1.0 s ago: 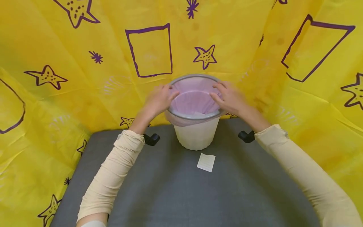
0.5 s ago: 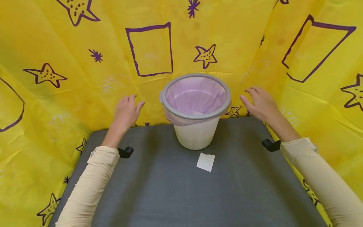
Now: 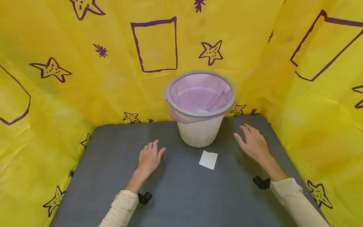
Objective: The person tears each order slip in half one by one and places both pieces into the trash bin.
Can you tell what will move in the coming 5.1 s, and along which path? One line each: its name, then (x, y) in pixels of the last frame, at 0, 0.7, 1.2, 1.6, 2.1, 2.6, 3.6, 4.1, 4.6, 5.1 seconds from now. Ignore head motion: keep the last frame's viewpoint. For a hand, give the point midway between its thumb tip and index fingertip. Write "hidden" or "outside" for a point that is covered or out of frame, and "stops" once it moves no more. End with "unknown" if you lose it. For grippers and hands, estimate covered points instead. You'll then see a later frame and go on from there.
left hand: (157, 144) (190, 151) (198, 153) (201, 156) (201, 156) (201, 156) (203, 159) (202, 162) (200, 158) (198, 150)
right hand: (237, 129) (209, 148) (207, 154) (207, 157) (205, 159) (205, 160) (206, 167) (208, 160) (202, 158) (200, 151)

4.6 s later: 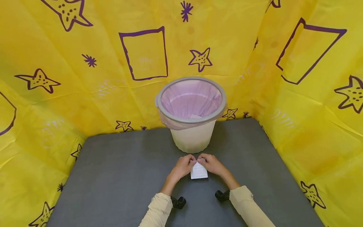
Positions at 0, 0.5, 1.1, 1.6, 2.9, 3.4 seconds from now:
white paper order slip: (199, 171) (196, 162) (190, 139) (191, 117) (172, 107) (143, 102)
torn half of white paper slip: hidden hidden hidden hidden (207, 103) (233, 96)
left hand: (193, 163) (191, 155) (185, 129) (187, 106) (167, 98) (140, 96)
right hand: (196, 163) (193, 157) (188, 129) (189, 107) (206, 96) (231, 91)

